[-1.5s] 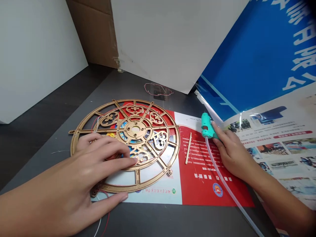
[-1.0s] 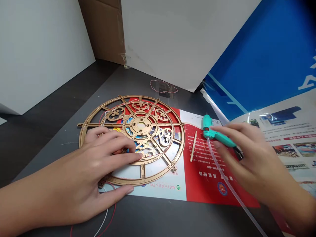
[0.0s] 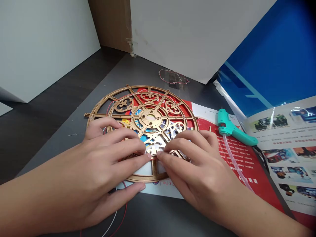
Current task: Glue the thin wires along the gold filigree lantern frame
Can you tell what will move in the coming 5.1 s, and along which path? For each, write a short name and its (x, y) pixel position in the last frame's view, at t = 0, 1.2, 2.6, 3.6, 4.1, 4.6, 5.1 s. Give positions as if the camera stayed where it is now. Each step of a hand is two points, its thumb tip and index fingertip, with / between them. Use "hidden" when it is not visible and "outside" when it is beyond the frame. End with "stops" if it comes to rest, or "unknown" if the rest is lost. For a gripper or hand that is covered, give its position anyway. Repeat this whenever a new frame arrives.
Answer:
pointed wooden stick: (210, 129) (210, 129) (210, 129) (210, 129) (210, 129) (210, 129) (253, 146)
right hand: (166, 154)/(159, 163) (166, 149)/(160, 164) (176, 148)/(166, 162) (174, 152)/(167, 163) unknown

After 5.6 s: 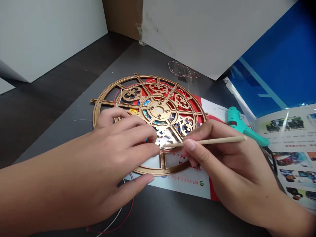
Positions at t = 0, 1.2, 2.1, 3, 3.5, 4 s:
pointed wooden stick: (205, 142) (204, 147) (204, 152) (200, 141) (208, 151) (206, 164)
left hand: (145, 163)/(157, 162) (150, 177)/(157, 161) (143, 165)/(157, 160) (144, 162)/(155, 157) (139, 164)/(155, 159) (146, 166)/(154, 160)
right hand: (166, 144)/(187, 156) (164, 153)/(193, 167) (161, 154)/(185, 174) (168, 140)/(193, 162) (174, 142)/(202, 174) (171, 148)/(179, 178)

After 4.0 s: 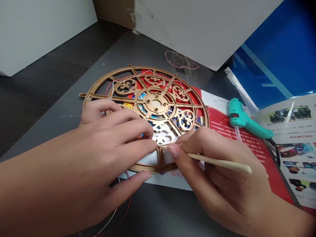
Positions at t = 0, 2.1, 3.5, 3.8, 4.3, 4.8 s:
pointed wooden stick: (206, 159) (215, 132) (205, 151) (202, 146) (213, 150) (197, 152)
left hand: (142, 163)/(151, 157) (139, 160)/(157, 149) (139, 160)/(155, 158) (136, 163)/(154, 160) (135, 162)/(155, 156) (140, 158)/(155, 157)
right hand: (167, 144)/(177, 175) (176, 128)/(186, 154) (183, 147)/(200, 164) (180, 142)/(199, 160) (186, 145)/(206, 161) (179, 151)/(187, 163)

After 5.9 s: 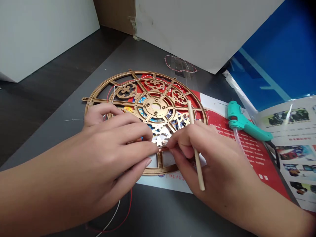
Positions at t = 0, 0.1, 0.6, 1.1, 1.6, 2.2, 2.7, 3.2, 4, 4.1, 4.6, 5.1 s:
pointed wooden stick: (196, 149) (195, 149) (193, 156) (192, 148) (192, 144) (190, 145) (188, 145) (189, 147) (196, 147) (197, 149) (197, 151) (197, 152)
left hand: (142, 152)/(153, 159) (142, 152)/(153, 159) (143, 151)/(153, 156) (144, 146)/(146, 156) (146, 147)/(154, 152) (144, 145)/(151, 157) (139, 140)/(156, 149) (141, 132)/(154, 148) unknown
right hand: (184, 144)/(193, 163) (184, 145)/(191, 164) (180, 154)/(188, 171) (182, 144)/(185, 168) (177, 143)/(185, 159) (179, 147)/(186, 160) (176, 146)/(185, 161) (177, 147)/(187, 162) (178, 140)/(199, 164) (179, 142)/(200, 164) (179, 145)/(194, 166) (179, 145)/(198, 166)

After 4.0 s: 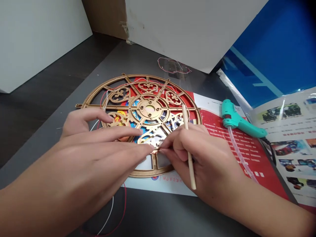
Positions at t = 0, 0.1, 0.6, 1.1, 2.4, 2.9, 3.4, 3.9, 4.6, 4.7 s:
pointed wooden stick: (189, 149) (189, 151) (190, 153) (189, 154) (188, 148) (188, 148) (187, 146) (187, 149) (182, 152) (182, 151)
right hand: (171, 143)/(190, 166) (172, 144)/(191, 167) (173, 147)/(186, 168) (172, 148)/(189, 169) (171, 143)/(183, 162) (169, 143)/(183, 164) (170, 140)/(181, 158) (168, 150)/(178, 165) (171, 150)/(179, 167) (171, 149)/(177, 167)

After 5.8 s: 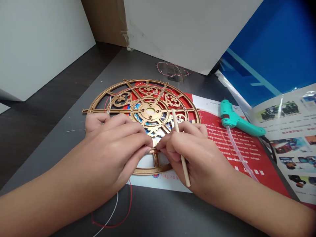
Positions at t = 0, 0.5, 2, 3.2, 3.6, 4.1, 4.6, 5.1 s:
pointed wooden stick: (181, 150) (182, 151) (199, 150) (239, 160) (194, 148) (185, 148) (185, 148) (187, 157)
left hand: (143, 143)/(147, 152) (134, 150)/(147, 157) (132, 151)/(146, 158) (135, 153)/(146, 160) (137, 150)/(147, 158) (137, 149)/(141, 161) (137, 149)/(141, 162) (134, 150)/(142, 165)
right hand: (168, 144)/(177, 164) (170, 147)/(179, 165) (184, 144)/(195, 165) (211, 149)/(179, 145) (158, 154)/(173, 162) (147, 156)/(175, 169) (148, 154)/(177, 171) (142, 161)/(172, 182)

